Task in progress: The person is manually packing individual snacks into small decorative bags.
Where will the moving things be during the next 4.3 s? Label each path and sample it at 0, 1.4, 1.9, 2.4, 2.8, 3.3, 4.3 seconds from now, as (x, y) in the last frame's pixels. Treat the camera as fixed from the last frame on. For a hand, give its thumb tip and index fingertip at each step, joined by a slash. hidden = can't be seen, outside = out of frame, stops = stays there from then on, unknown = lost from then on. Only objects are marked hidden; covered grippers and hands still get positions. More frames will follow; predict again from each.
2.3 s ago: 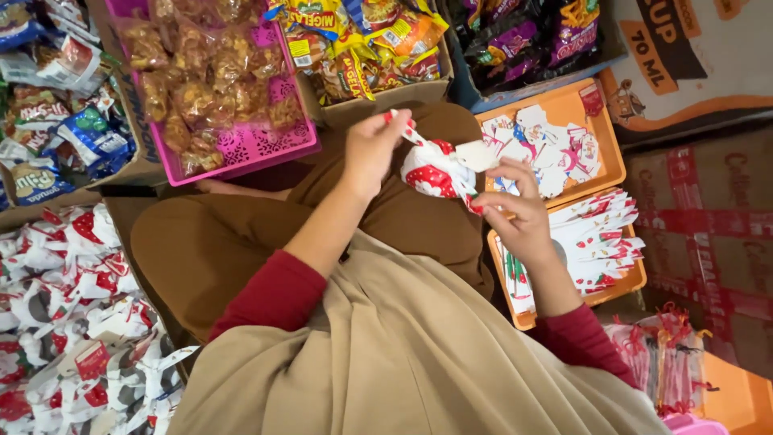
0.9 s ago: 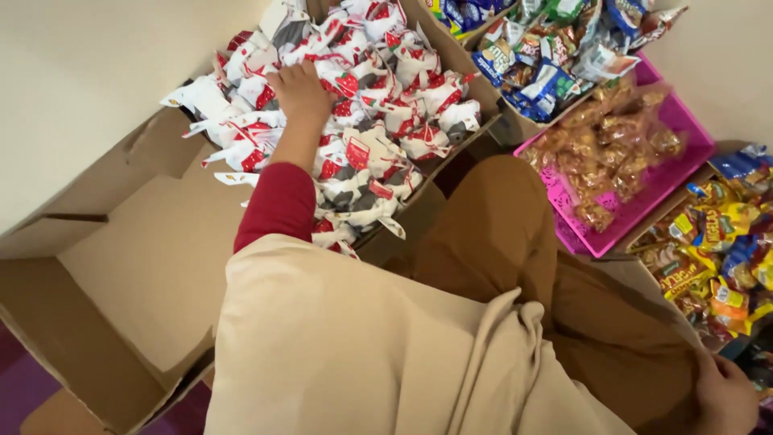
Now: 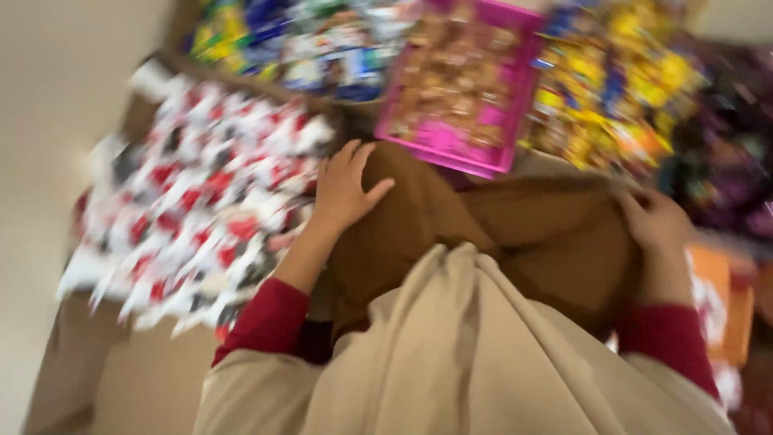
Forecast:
white penguin-print gift bag: hidden (643, 386) (642, 263) (540, 227) (504, 212) (496, 211) (503, 185)
left hand: (390, 182)/(371, 146) (412, 134)/(391, 125) (553, 215)/(553, 213) (552, 202)/(552, 202) (519, 189)/(511, 184) (513, 196)/(503, 198) (491, 162)/(485, 176)
right hand: (619, 192)/(624, 192) (632, 385)/(620, 385) (615, 295)/(618, 280) (578, 215)/(585, 193) (519, 220)/(513, 210) (515, 195)/(511, 187) (535, 180)/(528, 178)

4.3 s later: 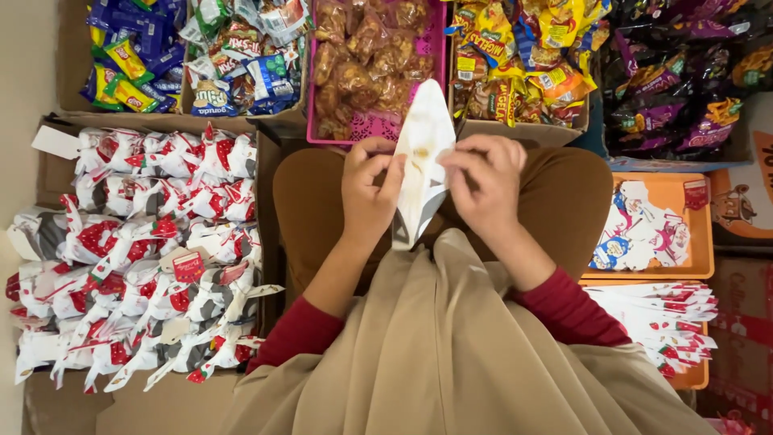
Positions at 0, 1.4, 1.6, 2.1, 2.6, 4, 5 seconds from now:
white penguin-print gift bag: (420, 175) (441, 185) (434, 191) (429, 190) (435, 167) (403, 170) (306, 114)
left hand: (401, 156)/(401, 170) (430, 178)/(422, 151) (421, 165)/(427, 159) (415, 151)/(388, 129) (415, 152)/(410, 158) (383, 173)/(375, 167) (275, 134)/(271, 133)
right hand: (450, 163)/(442, 163) (449, 166)/(454, 143) (441, 172)/(445, 145) (439, 173)/(447, 135) (455, 176)/(440, 172) (431, 160)/(433, 154) (354, 56)/(354, 45)

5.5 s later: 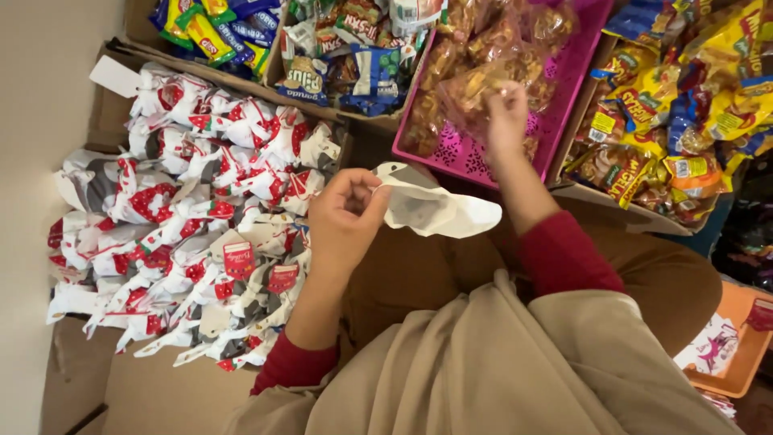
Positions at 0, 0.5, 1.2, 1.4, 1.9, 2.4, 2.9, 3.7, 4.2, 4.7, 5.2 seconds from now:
white penguin-print gift bag: (429, 205) (416, 279) (383, 273) (368, 256) (371, 212) (374, 198) (390, 270) (397, 268) (373, 241) (317, 138) (345, 123)
brown snack in clear wrapper: (481, 92) (416, 255) (389, 268) (371, 266) (368, 218) (371, 201) hidden hidden hidden hidden hidden
white and orange peanut packet: hidden hidden hidden hidden (351, 22) (359, 14) (397, 257) (392, 246) (368, 240) (309, 132) (337, 125)
yellow and green candy packet: hidden hidden hidden hidden hidden hidden hidden hidden hidden (80, 54) (190, 12)
left hand: (383, 189)/(375, 185) (379, 243)/(375, 244) (371, 270)/(364, 271) (340, 249)/(336, 250) (343, 205)/(339, 213) (350, 202)/(347, 210) (358, 250)/(354, 250) (382, 261)/(381, 260) (339, 237)/(338, 235) (213, 150)/(246, 150) (224, 59)/(198, 20)
right hand: (488, 92)/(497, 87) (433, 265)/(432, 253) (390, 284)/(381, 255) (398, 254)/(373, 244) (347, 56)/(348, 22) (362, 28)/(356, 9) (414, 259)/(423, 248) (404, 241)/(377, 231) (395, 240)/(379, 190) (348, 113)/(311, 110) (369, 112)/(337, 100)

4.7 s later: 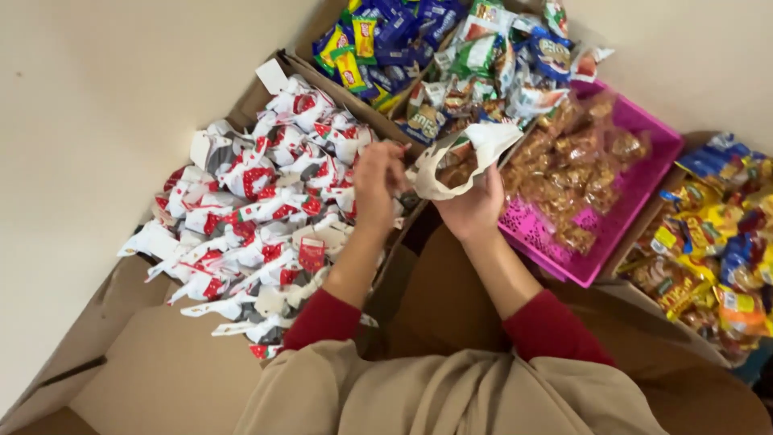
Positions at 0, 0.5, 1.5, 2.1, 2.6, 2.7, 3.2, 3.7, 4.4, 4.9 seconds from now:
white penguin-print gift bag: (459, 163) (466, 162) (491, 227) (521, 292) (526, 307) (529, 308) (570, 311) (647, 405) outside outside
yellow and green candy packet: (329, 48) (354, 45) (485, 248) (519, 321) hidden hidden hidden outside outside outside
left hand: (380, 146)/(400, 154) (359, 86)/(351, 53) (476, 252)/(462, 228) (500, 314)/(488, 293) (491, 312)/(511, 267) (502, 313)/(510, 273) (535, 312)/(551, 278) (647, 416)/(702, 370) outside outside
right hand: (495, 152)/(463, 141) (494, 158)/(462, 143) (506, 232)/(498, 216) (556, 274)/(555, 280) (528, 349)/(542, 359) (529, 353)/(541, 362) (536, 367)/(542, 364) outside/(682, 382) outside outside

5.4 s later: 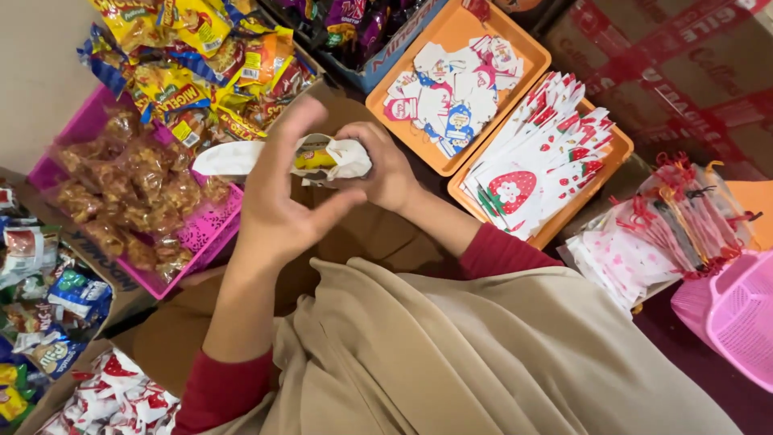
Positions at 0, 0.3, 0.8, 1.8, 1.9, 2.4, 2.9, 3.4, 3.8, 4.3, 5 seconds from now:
white penguin-print gift bag: (324, 161) (326, 161) (320, 148) (298, 178) (299, 184) (294, 197) (299, 204) (235, 232) (232, 226) (299, 201) (308, 199)
yellow and green candy packet: (314, 158) (297, 169) (296, 158) (284, 183) (286, 188) (296, 194) (304, 201) (298, 202) (294, 204) (288, 205) hidden
red and white gift tag: hidden hidden (444, 96) (366, 111) (356, 116) (325, 166) (331, 181) hidden hidden hidden hidden
left hand: (362, 192)/(322, 108) (325, 152)/(327, 146) (325, 143)/(328, 138) (320, 154)/(291, 121) (322, 159)/(310, 148) (331, 164)/(319, 148) (334, 173)/(325, 165) (337, 174)/(334, 175) (334, 173)/(330, 181) (322, 174)/(313, 166) (338, 172)/(326, 160)
right hand: (330, 184)/(338, 142) (391, 107)/(386, 97) (422, 114)/(426, 103) (385, 85)/(392, 63) (371, 92)/(381, 64) (330, 162)/(326, 156) (336, 172)/(343, 188) (335, 175)/(331, 177) (330, 168)/(333, 171) (342, 157)/(341, 161) (342, 156)/(343, 168)

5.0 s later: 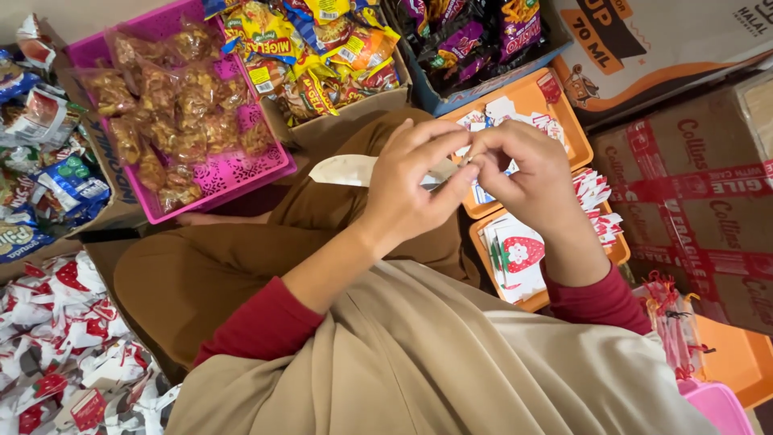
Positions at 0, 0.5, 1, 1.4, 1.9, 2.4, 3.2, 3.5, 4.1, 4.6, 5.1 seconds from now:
white penguin-print gift bag: (429, 176) (425, 173) (423, 168) (423, 169) (431, 173) (407, 178) (416, 189) (424, 189) (411, 178) (420, 176) (33, 329)
red and white gift tag: hidden hidden hidden hidden (439, 151) (430, 145) hidden hidden (440, 144) (417, 145) hidden
left hand: (475, 164)/(471, 149) (463, 160)/(466, 151) (462, 161)/(463, 136) (455, 168)/(452, 161) (441, 170)/(444, 165) (385, 172)/(390, 141) (431, 163)/(419, 155) (429, 159)/(422, 149) (393, 136)/(394, 137) (421, 200)/(408, 146) (69, 320)/outside
right hand: (474, 152)/(473, 162) (479, 142)/(483, 145) (471, 143)/(477, 145) (487, 141)/(487, 144) (491, 166)/(486, 114) (436, 160)/(426, 149) (437, 177)/(439, 137) (439, 166)/(431, 141) (446, 192)/(447, 191) (451, 176)/(445, 155) (394, 132)/(387, 122)

